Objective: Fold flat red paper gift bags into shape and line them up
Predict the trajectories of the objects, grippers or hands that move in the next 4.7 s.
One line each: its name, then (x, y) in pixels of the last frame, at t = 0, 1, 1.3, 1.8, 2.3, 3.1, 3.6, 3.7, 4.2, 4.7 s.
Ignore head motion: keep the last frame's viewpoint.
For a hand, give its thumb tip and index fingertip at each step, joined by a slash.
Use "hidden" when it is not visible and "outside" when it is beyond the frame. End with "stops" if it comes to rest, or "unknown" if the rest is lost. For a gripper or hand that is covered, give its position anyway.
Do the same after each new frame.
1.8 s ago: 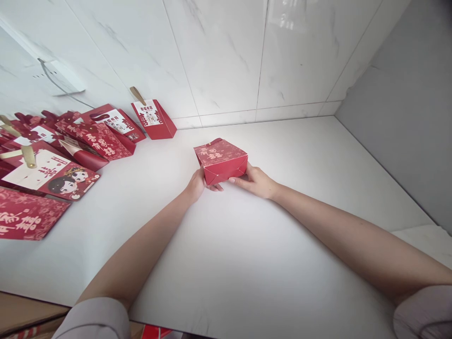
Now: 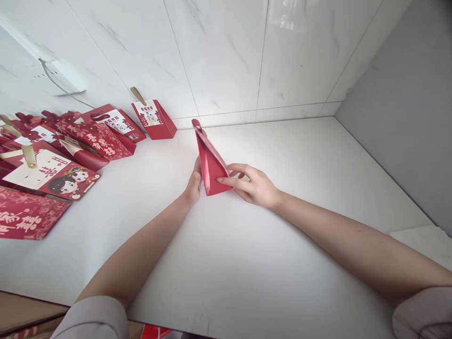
red floral gift bag with red strap: (213, 166) (192, 162) (196, 165) (210, 160) (212, 159) (209, 173) (209, 166) (209, 171) (220, 179) (217, 208)
left hand: (199, 166)/(210, 152) (184, 157)/(205, 154) (186, 155)/(210, 153) (194, 161)/(210, 159) (189, 165)/(212, 158) unknown
right hand: (235, 185)/(218, 182) (238, 173)/(236, 151) (237, 173)/(234, 154) (234, 180)/(229, 157) (237, 182)/(223, 166) (228, 201)/(219, 199) (232, 194)/(232, 199) (234, 186)/(231, 180) (230, 203)/(224, 183) (233, 201)/(225, 191)

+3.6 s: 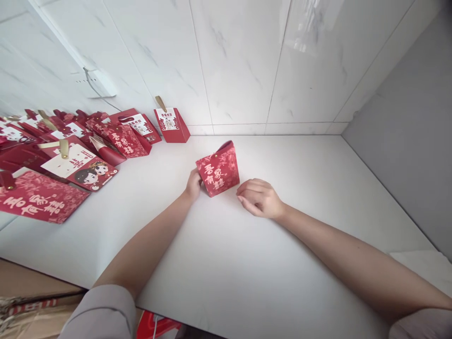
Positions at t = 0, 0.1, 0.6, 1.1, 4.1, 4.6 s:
red floral gift bag with red strap: (219, 170) (219, 175) (229, 183) (225, 208) hidden hidden
left hand: (207, 172)/(209, 167) (196, 165)/(200, 163) (225, 206)/(219, 177) unknown
right hand: (239, 198)/(238, 202) (241, 191)/(239, 185) (236, 206)/(232, 188) (241, 203)/(235, 194) (246, 198)/(248, 198) (244, 200)/(244, 198)

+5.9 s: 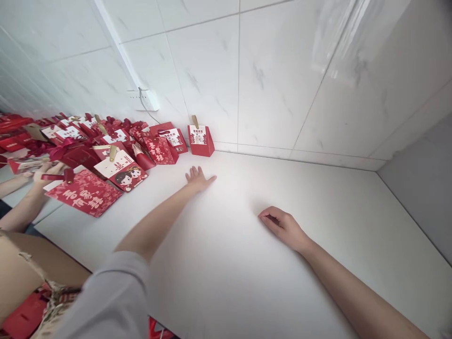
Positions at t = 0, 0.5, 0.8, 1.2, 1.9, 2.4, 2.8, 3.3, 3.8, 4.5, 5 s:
red gift bag with white couple card, window and gold strap: (201, 140) (201, 140) (200, 137) (215, 147) (281, 190) (275, 186) (266, 194) (268, 185) (265, 186) stops
left hand: (214, 178)/(197, 169) (223, 151)/(197, 145) (211, 141)/(197, 138) (222, 155)/(204, 144) (258, 210)/(255, 192) (255, 190)/(258, 188) (268, 207)/(259, 184) (247, 187)/(251, 186) (250, 187)/(256, 182) (253, 189)/(257, 181) (250, 188)/(253, 182)
right hand: (263, 218)/(260, 222) (264, 213)/(261, 218) (265, 210)/(262, 216) (268, 204)/(264, 208) (290, 193)/(273, 189) (296, 194)/(274, 188) (276, 207)/(269, 198) (277, 201)/(273, 193) (279, 204)/(278, 186) (278, 202)/(275, 191) (273, 207)/(273, 192)

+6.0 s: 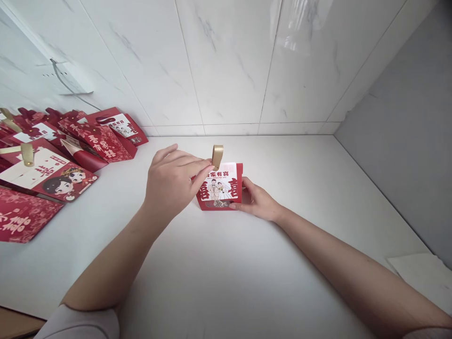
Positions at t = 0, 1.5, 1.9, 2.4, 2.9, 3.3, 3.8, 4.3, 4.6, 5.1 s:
red gift bag with white couple card, window and gold strap: (220, 186) (220, 187) (221, 186) (221, 187) (222, 188) (222, 188) (221, 180) (225, 173) stops
left hand: (209, 167)/(212, 169) (209, 179)/(209, 172) (210, 185)/(208, 175) (216, 191)/(208, 178) (228, 181)/(211, 176) (228, 181)/(212, 176) (217, 174)/(199, 149) (216, 176)/(221, 166) stops
right hand: (231, 207)/(230, 184) (231, 207)/(230, 183) (231, 206)/(229, 183) (231, 207)/(229, 184) (231, 207)/(229, 184) (231, 208)/(230, 183) (233, 199)/(231, 180) (237, 188)/(235, 173) (238, 186)/(235, 172) (240, 184)/(235, 169)

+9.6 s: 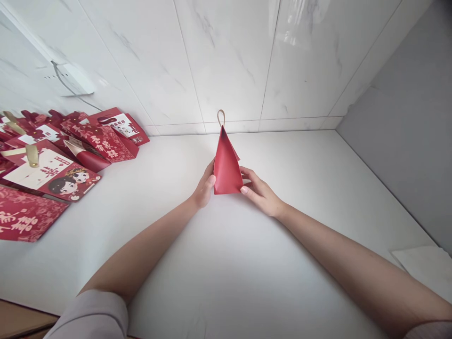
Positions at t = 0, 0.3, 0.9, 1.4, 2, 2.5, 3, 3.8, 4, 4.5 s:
red gift bag with white couple card, window and gold strap: (227, 167) (227, 165) (224, 164) (222, 163) (215, 163) (222, 165) (223, 165) stops

